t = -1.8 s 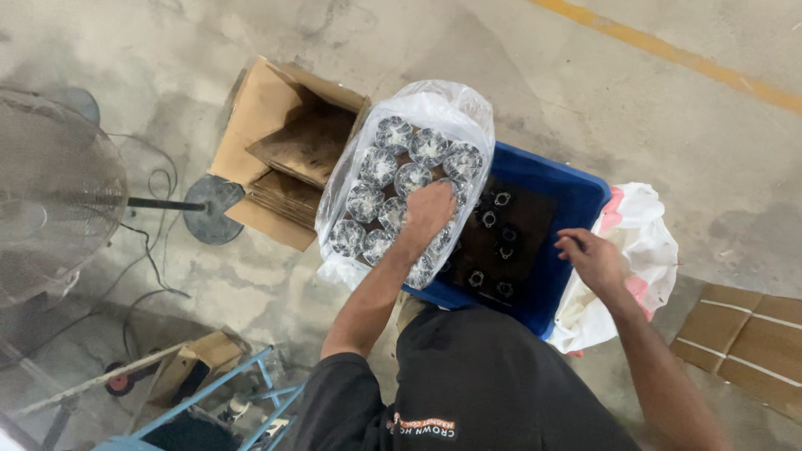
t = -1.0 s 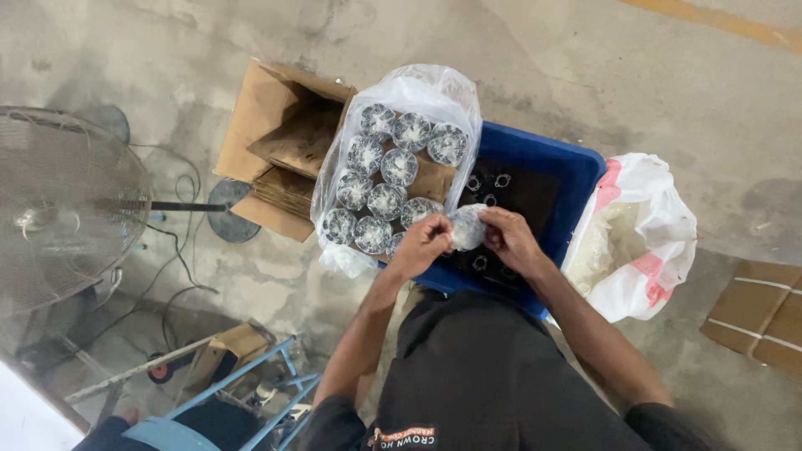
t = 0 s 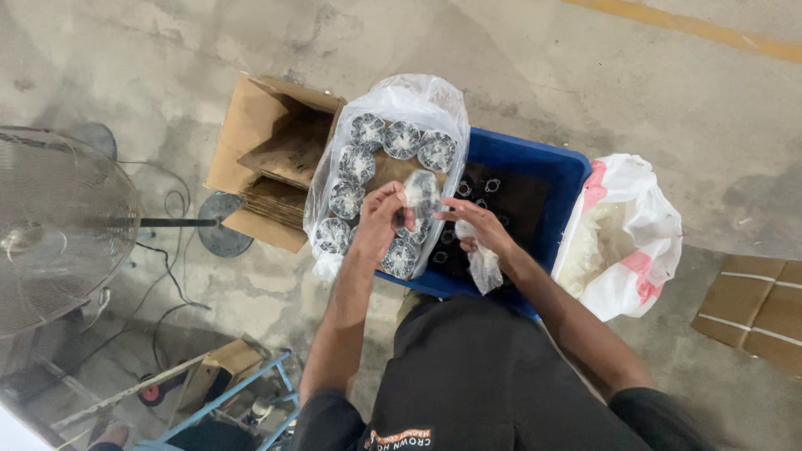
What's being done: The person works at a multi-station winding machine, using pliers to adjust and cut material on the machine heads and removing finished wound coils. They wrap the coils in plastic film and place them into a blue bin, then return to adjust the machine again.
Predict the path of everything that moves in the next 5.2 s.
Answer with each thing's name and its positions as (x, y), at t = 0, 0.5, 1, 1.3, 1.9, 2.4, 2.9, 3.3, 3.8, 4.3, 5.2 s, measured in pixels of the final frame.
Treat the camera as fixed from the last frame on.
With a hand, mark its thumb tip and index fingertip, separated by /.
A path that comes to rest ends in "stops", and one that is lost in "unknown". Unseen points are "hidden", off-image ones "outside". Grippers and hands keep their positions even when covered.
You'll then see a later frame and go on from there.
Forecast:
black stator core: (422, 194) (447, 246) hidden hidden hidden hidden hidden hidden hidden hidden hidden
black stator core: (415, 227) (415, 227) (415, 227) (415, 221) (435, 231) (463, 269) hidden hidden hidden hidden hidden
black stator core: (379, 209) (379, 209) (379, 209) (379, 209) (379, 209) (379, 209) (379, 209) (383, 210) (423, 212) hidden hidden
clear plastic wrappers: (482, 264) (478, 287) (477, 276) (503, 279) (462, 267) (485, 278) (494, 246) (497, 272) (498, 246) (468, 272) (525, 285)
left hand: (405, 194)/(406, 202) (459, 259)/(459, 269) (422, 270)/(418, 271) (418, 228)/(412, 223) (427, 242)/(420, 242) (461, 289)/(458, 284) (383, 212)/(373, 205) (374, 201)/(367, 203) (391, 214)/(391, 218) (436, 255)/(432, 252) (502, 290)/(510, 274)
right hand: (460, 209)/(446, 205) (443, 255)/(437, 264) (483, 265)/(488, 266) (483, 255)/(486, 262) (444, 215)/(433, 216) (469, 247)/(474, 259) (493, 225)/(508, 230) (483, 240)/(497, 249) (487, 218)/(485, 210) (471, 261)/(471, 264) (537, 286)/(548, 275)

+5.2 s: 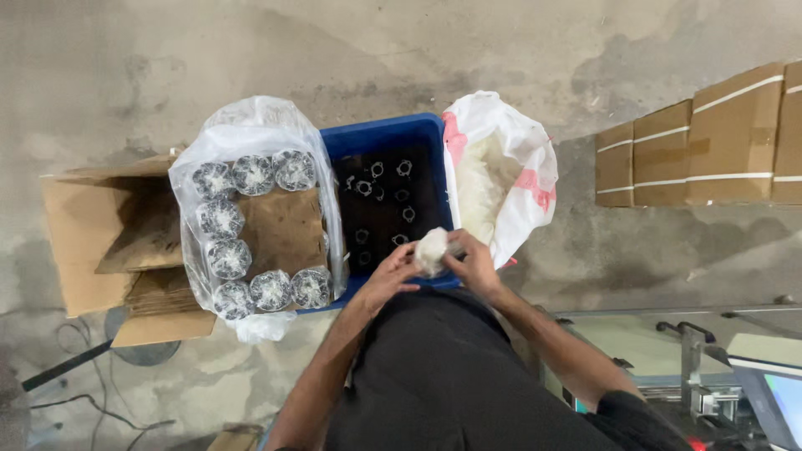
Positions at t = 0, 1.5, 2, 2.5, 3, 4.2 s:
left hand: (416, 265)/(418, 247) (436, 239)/(441, 225) (400, 252)/(411, 230) (367, 297)/(382, 284) (361, 296)/(381, 290) (402, 295)/(426, 277)
right hand: (440, 248)/(446, 233) (480, 194)/(480, 191) (351, 175)/(357, 167) (361, 189)/(367, 180) (374, 208)/(391, 205) (463, 291)/(457, 287)

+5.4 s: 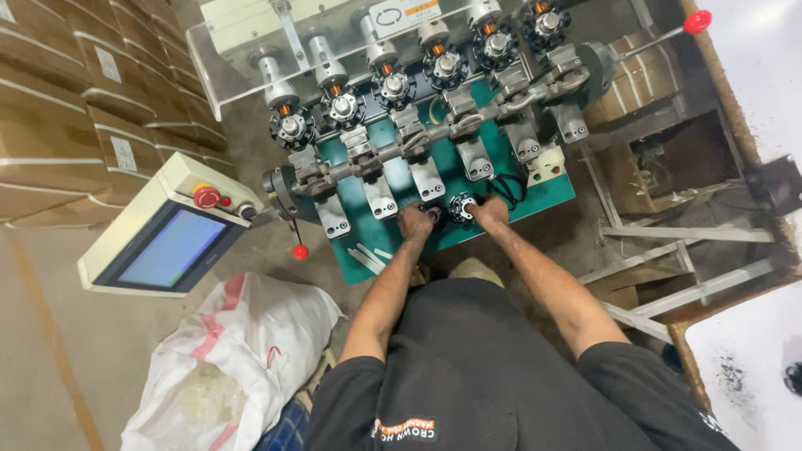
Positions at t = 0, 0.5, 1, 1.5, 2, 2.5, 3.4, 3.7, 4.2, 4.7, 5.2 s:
black stator core: (462, 209) (485, 192) (577, 128) (574, 128) (569, 133) stops
black stator core: hidden hidden hidden hidden (465, 202) (519, 171) (522, 153) stops
black stator core: hidden hidden hidden hidden hidden hidden (441, 203) (487, 220) (474, 174) stops
black stator core: hidden hidden hidden hidden hidden hidden (461, 206) (461, 206) (460, 210) (459, 214) (437, 222)
left hand: (436, 204)/(424, 194) (461, 188)/(466, 184) (520, 132)/(558, 128) (525, 131)/(561, 126) (467, 216)/(460, 187) (466, 162)/(500, 154) (449, 206)/(423, 188) (458, 204)/(477, 211) (434, 166)/(468, 156) (481, 215)/(475, 208) (411, 205)/(429, 222)
right hand: (457, 198)/(477, 188) (481, 199)/(482, 198) (551, 152)/(544, 149) (552, 159)/(547, 156) (518, 198)/(507, 202) (504, 173)/(498, 176) (483, 212)/(473, 212) (484, 234)/(476, 236) (460, 188)/(455, 191) (495, 212)/(488, 217) (440, 227)/(440, 213)

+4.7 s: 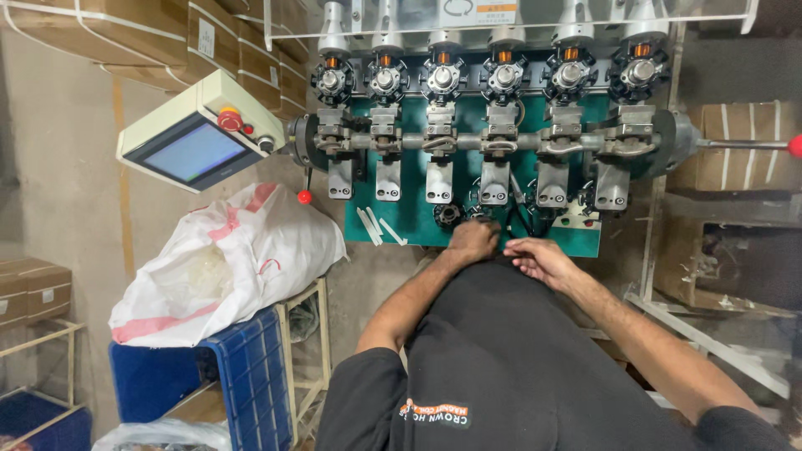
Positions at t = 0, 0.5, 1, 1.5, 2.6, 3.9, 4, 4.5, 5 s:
black stator core: (479, 223) (453, 222) (438, 196) stops
black stator core: hidden hidden hidden hidden (440, 236) (394, 193) stops
black stator core: hidden hidden hidden hidden hidden (448, 218) (447, 216) (356, 205) (354, 193)
left hand: (500, 233)/(499, 223) (436, 195)/(447, 217) (420, 173)/(454, 173) (441, 173)/(468, 181) (432, 208)/(443, 218) (478, 223)/(473, 198) (474, 216)/(464, 195) (345, 180)/(366, 175) (349, 173)/(376, 171)
right hand: (510, 239)/(501, 239) (450, 230)/(458, 215) (440, 205)/(440, 204) (455, 236)/(451, 234) (441, 237)/(439, 242) (480, 230)/(474, 236) (471, 222)/(458, 233) (370, 213)/(367, 215) (351, 208)/(346, 212)

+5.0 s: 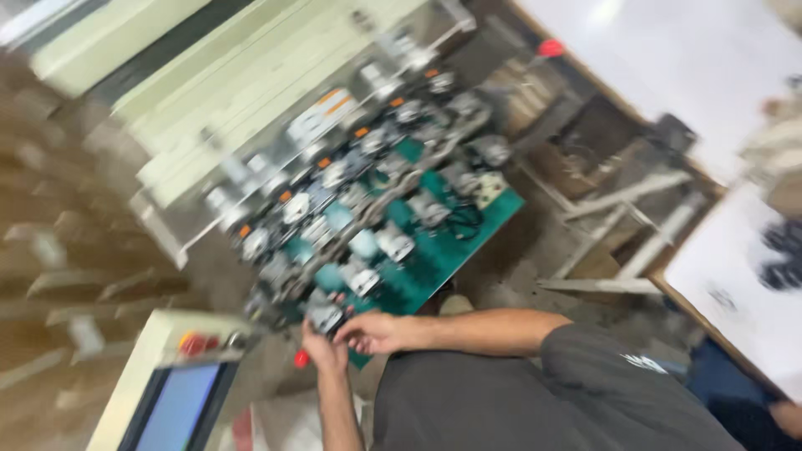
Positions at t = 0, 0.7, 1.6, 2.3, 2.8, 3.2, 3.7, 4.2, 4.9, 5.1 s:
black stator core: (326, 317) (246, 242) (246, 242) (246, 242) (246, 242) (246, 242) (246, 242) (246, 242) hidden hidden
long lever with red knob: (551, 49) (547, 50) (536, 59) (540, 54) (540, 54) (540, 54) (540, 54) (540, 54) hidden hidden
short lever with red knob: (302, 358) hidden (283, 352) (301, 351) stops
rotating metal clamp bar: (366, 218) (366, 218) (377, 203) (374, 204) (348, 234) stops
masking tape roll: (378, 177) (378, 177) (378, 177) (378, 177) (378, 177) (378, 177) (384, 238) (391, 312) (436, 327) (446, 327)
left hand: (305, 312)/(324, 291) (303, 300)/(304, 300) (260, 340)/(263, 347) (264, 350)/(270, 339) (249, 360)/(260, 341) (249, 361)/(270, 334) (337, 325)/(368, 310) (364, 295)/(382, 292) (437, 315)/(434, 317) (416, 293)/(413, 296)
right hand: (332, 333)/(331, 340) (507, 64)/(517, 55) (517, 84)/(516, 64) (474, 123)/(470, 111) (475, 200)/(474, 185) (420, 221)/(420, 209) (388, 272)/(384, 267) (396, 318)/(392, 312) (425, 324)/(426, 311) (419, 309)/(423, 303)

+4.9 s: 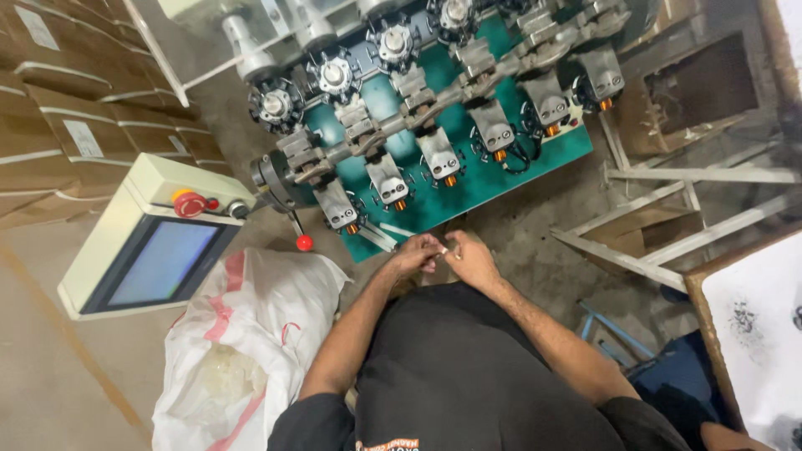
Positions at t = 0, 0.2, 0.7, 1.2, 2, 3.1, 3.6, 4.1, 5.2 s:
masking tape roll: (446, 252) (457, 256) (441, 248) (446, 240) (441, 242) (432, 254) (436, 257) (421, 255) (440, 164)
strip of masking tape: hidden (438, 232) (428, 210) stops
left hand: (452, 242)/(448, 242) (438, 212)/(433, 214) (415, 198)/(407, 192) (440, 222)/(434, 223) (434, 223)/(431, 227) (403, 202)/(390, 198) (421, 232)/(411, 233) (394, 207)/(367, 195) (345, 293)/(342, 295)
right hand: (438, 248)/(443, 234) (436, 231)/(443, 225) (432, 213)/(430, 214) (433, 219)/(429, 214) (427, 227)/(427, 213) (416, 221)/(416, 223) (418, 238)/(417, 229) (404, 228)/(404, 230) (494, 157)/(512, 151)

